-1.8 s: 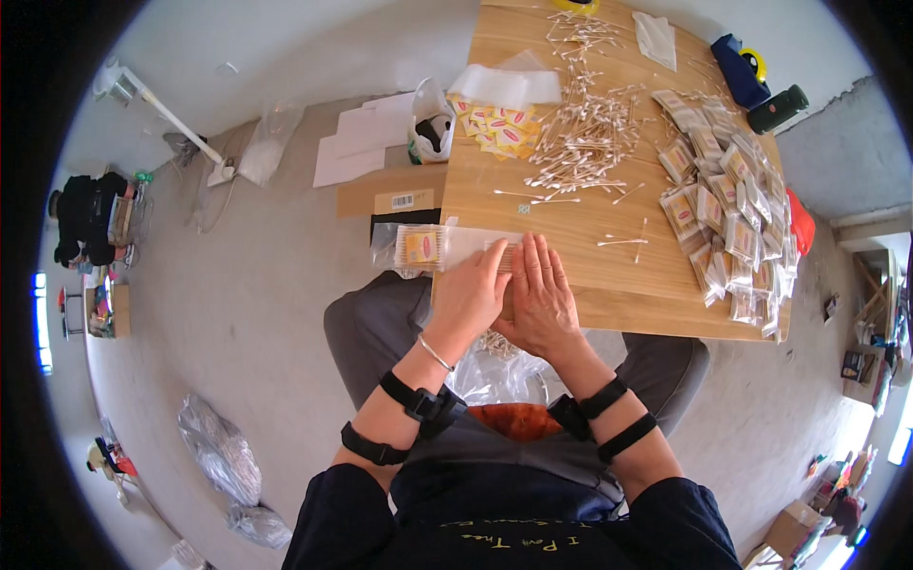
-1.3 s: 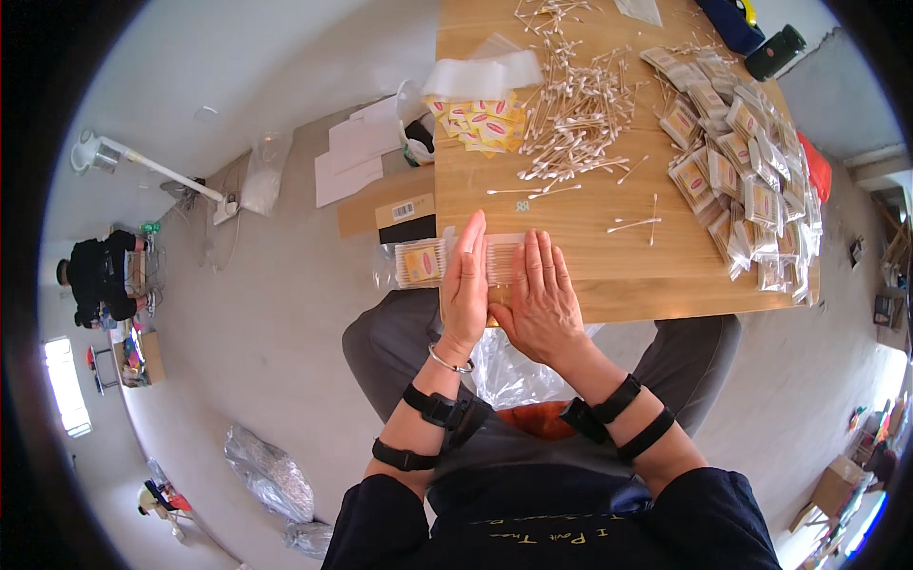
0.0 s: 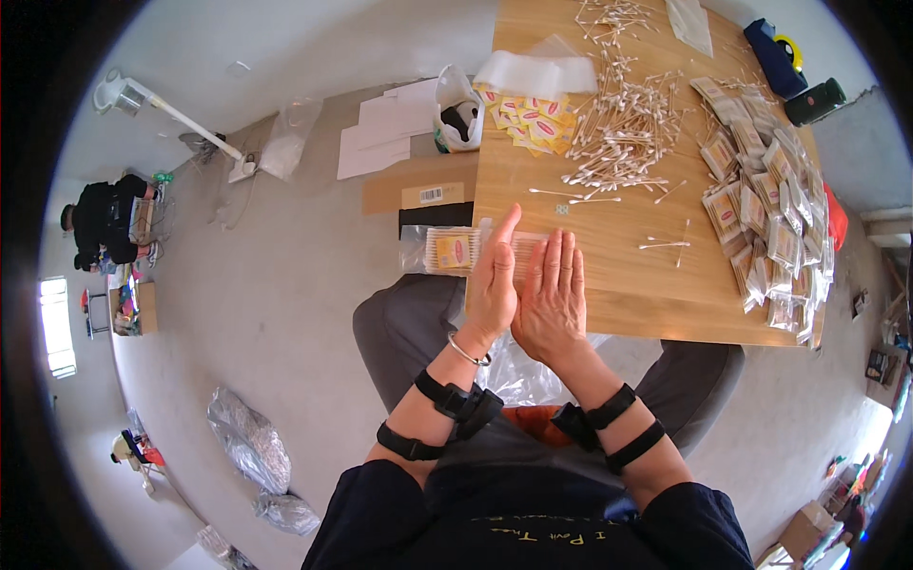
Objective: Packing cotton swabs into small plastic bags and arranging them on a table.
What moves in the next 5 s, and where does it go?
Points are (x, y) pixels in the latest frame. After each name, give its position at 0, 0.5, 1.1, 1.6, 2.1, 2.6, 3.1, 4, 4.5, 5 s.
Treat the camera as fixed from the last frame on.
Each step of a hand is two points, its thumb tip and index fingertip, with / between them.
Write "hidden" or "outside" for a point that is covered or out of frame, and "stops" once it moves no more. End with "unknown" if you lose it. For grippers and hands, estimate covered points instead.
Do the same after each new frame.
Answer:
row of cotton swabs: (529, 256) (523, 257) (504, 256) (489, 255) (495, 253) hidden hidden hidden hidden hidden
left hand: (498, 242)/(510, 210) (472, 239)/(460, 201) (440, 233)/(440, 205) (436, 233)/(439, 203) (424, 234)/(440, 202) (426, 230)/(442, 200) (449, 232)/(445, 208) (436, 220)/(446, 220) (535, 276)/(536, 247) (553, 277)/(556, 250)

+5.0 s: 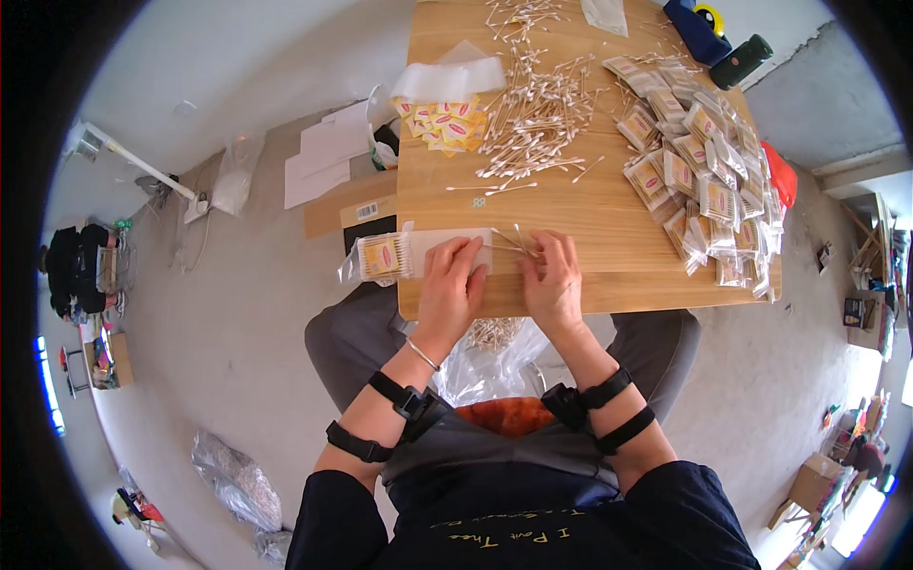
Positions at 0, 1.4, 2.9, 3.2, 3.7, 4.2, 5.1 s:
cotton swab: (519, 239) (512, 315) (520, 339) (515, 340) (512, 342) hidden hidden
left hand: (483, 270)/(480, 243) (524, 323)/(521, 313) (516, 345)/(519, 336) (508, 335)/(516, 324) (472, 309)/(472, 299) (489, 276)/(488, 249) (488, 279)/(487, 252)
right hand: (525, 262)/(532, 237) (507, 341)/(506, 334) (525, 354)/(512, 357) (522, 353)/(507, 353) (513, 352)/(517, 341) (516, 275)/(510, 256) (518, 223)/(514, 209)

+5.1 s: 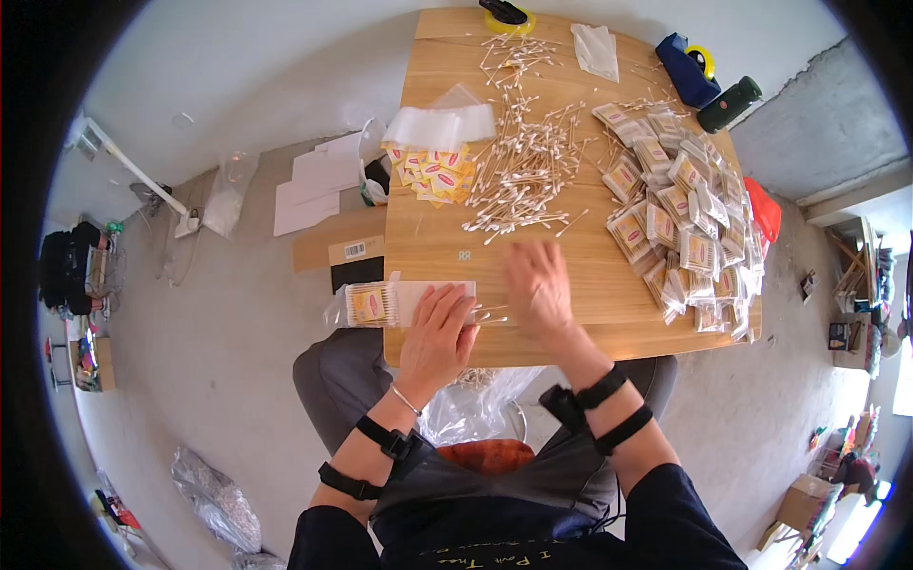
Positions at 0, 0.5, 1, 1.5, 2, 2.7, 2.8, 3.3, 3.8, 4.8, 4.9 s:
bunch of cotton swabs: (488, 313) (477, 309) (490, 314) (487, 315) (494, 311) (478, 308) (496, 305) (496, 309) (498, 307) stops
left hand: (472, 327)/(472, 301) (473, 328)/(473, 311) (468, 323)/(453, 282) (442, 285)/(448, 271) (486, 319)/(482, 289) (482, 320)/(473, 282) (477, 327)/(469, 290) (481, 332)/(477, 310) (480, 327)/(465, 281) (482, 327)/(479, 290) (482, 327)/(479, 289)
right hand: (502, 274)/(500, 260) (502, 312)/(484, 286) (517, 281)/(508, 262) (535, 280)/(525, 268) (527, 278)/(524, 269) (498, 299)/(482, 283) (525, 276)/(516, 255) (520, 286)/(508, 269) (536, 260)/(527, 242) (593, 276)/(597, 265) (595, 272)/(600, 261)

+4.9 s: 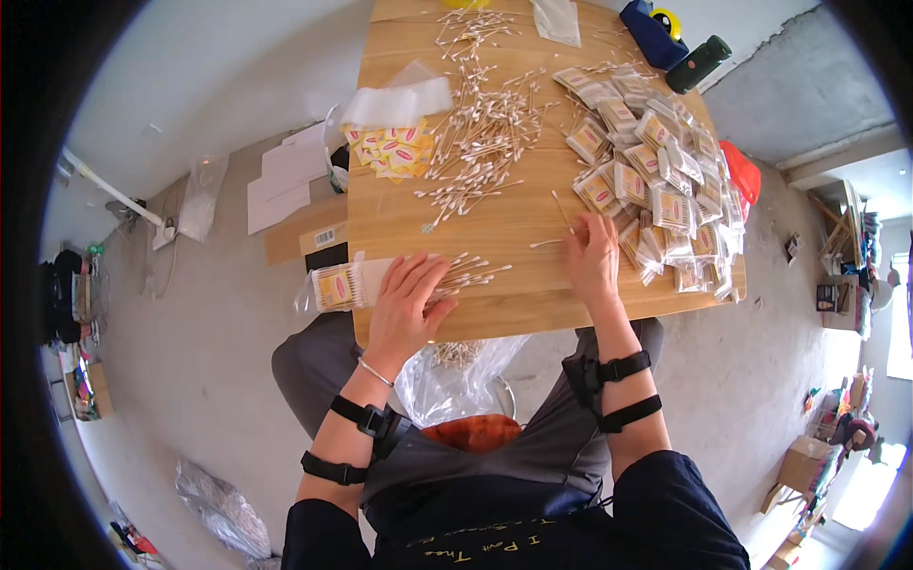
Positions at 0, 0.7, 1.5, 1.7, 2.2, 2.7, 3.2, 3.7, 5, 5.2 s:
cotton swab: (548, 242) (488, 354) hidden hidden hidden hidden hidden hidden hidden hidden
left hand: (452, 300)/(445, 262) (452, 297)/(440, 255) (455, 299)/(442, 258) (455, 299)/(444, 254) (455, 300)/(449, 256) (455, 299)/(443, 253) (454, 299)/(439, 250) (454, 299)/(431, 241) (456, 304)/(439, 257) (455, 305)/(443, 258)
right hand: (567, 237)/(570, 225) (499, 340)/(500, 333) (484, 241)/(470, 229) (493, 216)/(484, 201) (485, 211)/(483, 197) (466, 237)/(464, 231) (486, 275)/(487, 267) (490, 316)/(490, 310) (500, 271)/(495, 246) (473, 284)/(473, 251)

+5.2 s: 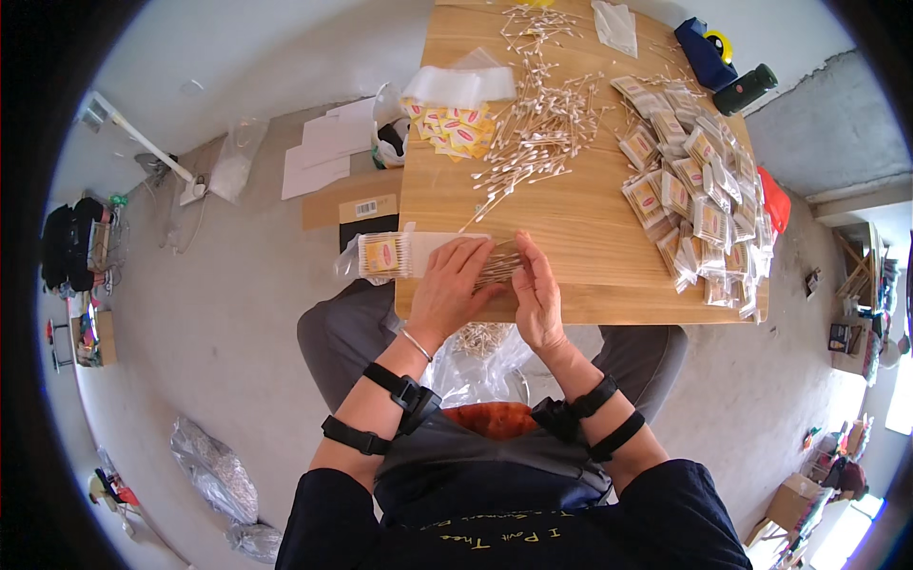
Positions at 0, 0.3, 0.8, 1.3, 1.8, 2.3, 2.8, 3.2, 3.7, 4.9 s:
bunch of cotton swabs: (499, 265) (481, 272) (486, 270) (486, 270) (486, 270) (466, 280) (463, 269) (465, 270) (475, 261) (471, 260)
left hand: (495, 289)/(490, 241) (479, 265)/(463, 227) (494, 297)/(459, 257) (486, 344)/(485, 350) (435, 340)/(416, 302) (439, 309)/(426, 271) (446, 281)/(439, 242) (452, 275)/(444, 237) (459, 257)/(451, 223) (449, 260)/(444, 228)
right hand: (516, 271)/(520, 238) (495, 291)/(496, 239) (496, 304)/(499, 285) (489, 349)/(491, 351) (518, 392)/(518, 353) (469, 319)/(482, 256) (462, 318)/(481, 255) (463, 317)/(480, 259) (469, 284)/(494, 229) (474, 307)/(491, 250)

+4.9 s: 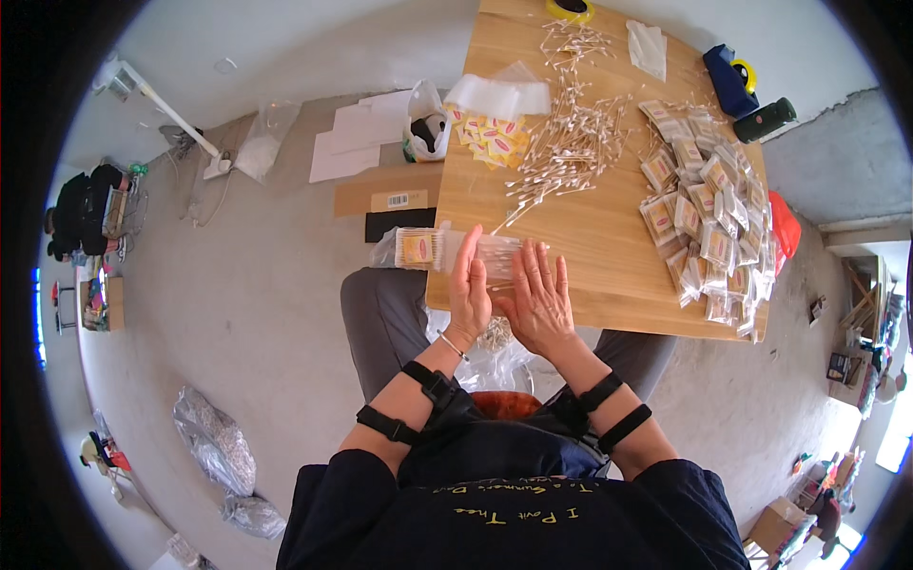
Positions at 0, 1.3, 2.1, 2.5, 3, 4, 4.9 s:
bunch of cotton swabs: (501, 261) (502, 259) (506, 262) (504, 259) (510, 257) (515, 255) (531, 263)
right hand: (496, 302)/(517, 252) (494, 311)/(513, 257) (524, 279)/(522, 260) (524, 262)/(523, 253) (520, 308)/(524, 300) (545, 261)/(546, 250) (522, 273)/(532, 256)

